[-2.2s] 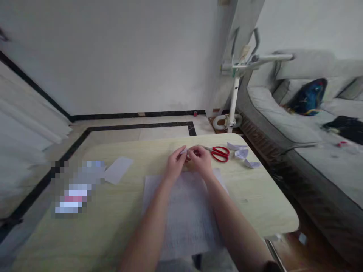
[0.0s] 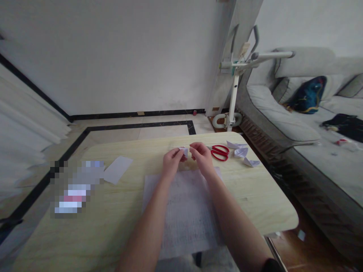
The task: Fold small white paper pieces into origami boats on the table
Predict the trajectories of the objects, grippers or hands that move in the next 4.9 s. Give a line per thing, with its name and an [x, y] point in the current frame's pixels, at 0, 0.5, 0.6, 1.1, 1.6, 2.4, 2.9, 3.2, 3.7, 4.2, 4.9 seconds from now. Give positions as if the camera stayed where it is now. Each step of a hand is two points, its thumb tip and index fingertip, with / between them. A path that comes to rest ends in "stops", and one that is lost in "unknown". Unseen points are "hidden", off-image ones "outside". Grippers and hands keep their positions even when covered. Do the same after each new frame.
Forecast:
right hand: [191, 149]/[190, 147] [185, 153]/[182, 148] [186, 153]/[183, 148] [188, 153]/[187, 150] [190, 153]/[186, 151] [187, 150]/[186, 151] [186, 151]/[185, 151] [188, 152]/[186, 149] [188, 151]/[188, 149] [187, 151]/[185, 151] [189, 148]/[188, 152]

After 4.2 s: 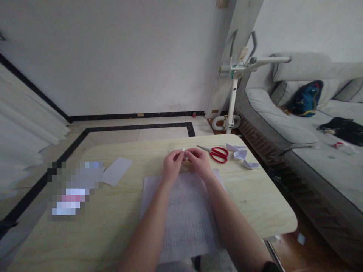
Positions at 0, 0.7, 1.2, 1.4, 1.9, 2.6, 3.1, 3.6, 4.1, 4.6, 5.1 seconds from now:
right hand: [187, 152]/[186, 153] [190, 150]/[189, 153] [189, 152]/[189, 155] [189, 153]/[190, 156] [190, 153]/[191, 156] [186, 156]/[188, 160] [183, 156]/[184, 161] [186, 152]/[187, 155] [191, 150]/[191, 156] [188, 153]/[188, 155] [187, 153]/[185, 153]

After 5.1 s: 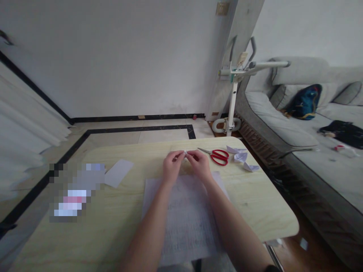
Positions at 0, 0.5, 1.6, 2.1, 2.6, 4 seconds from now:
left hand: [184, 154]/[185, 153] [183, 153]/[184, 154] [189, 158]/[189, 162] [184, 154]/[184, 154] stops

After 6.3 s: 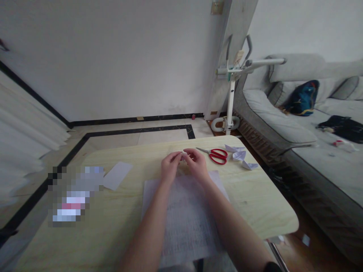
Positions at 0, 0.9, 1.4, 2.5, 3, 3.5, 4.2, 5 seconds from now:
left hand: [182, 154]/[183, 153] [175, 150]/[176, 152] [175, 150]/[177, 154] [179, 152]/[179, 152] [177, 152]/[177, 152] [180, 153]/[180, 154] stops

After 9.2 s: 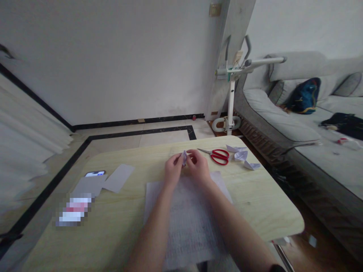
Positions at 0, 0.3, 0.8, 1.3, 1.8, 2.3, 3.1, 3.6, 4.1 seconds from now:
left hand: [184, 156]/[186, 155] [185, 157]/[186, 156] [183, 157]/[184, 158] [184, 158]/[185, 159] [181, 155]/[186, 156] [183, 154]/[185, 155] [191, 158]/[191, 163] [189, 158]/[190, 162] [186, 156]/[185, 151]
right hand: [187, 158]/[186, 154] [187, 159]/[184, 156] [187, 158]/[185, 160] [187, 157]/[187, 162] [188, 155]/[189, 161] [188, 156]/[186, 155] [192, 153]/[191, 156] [195, 150]/[190, 154] [189, 155]/[188, 155]

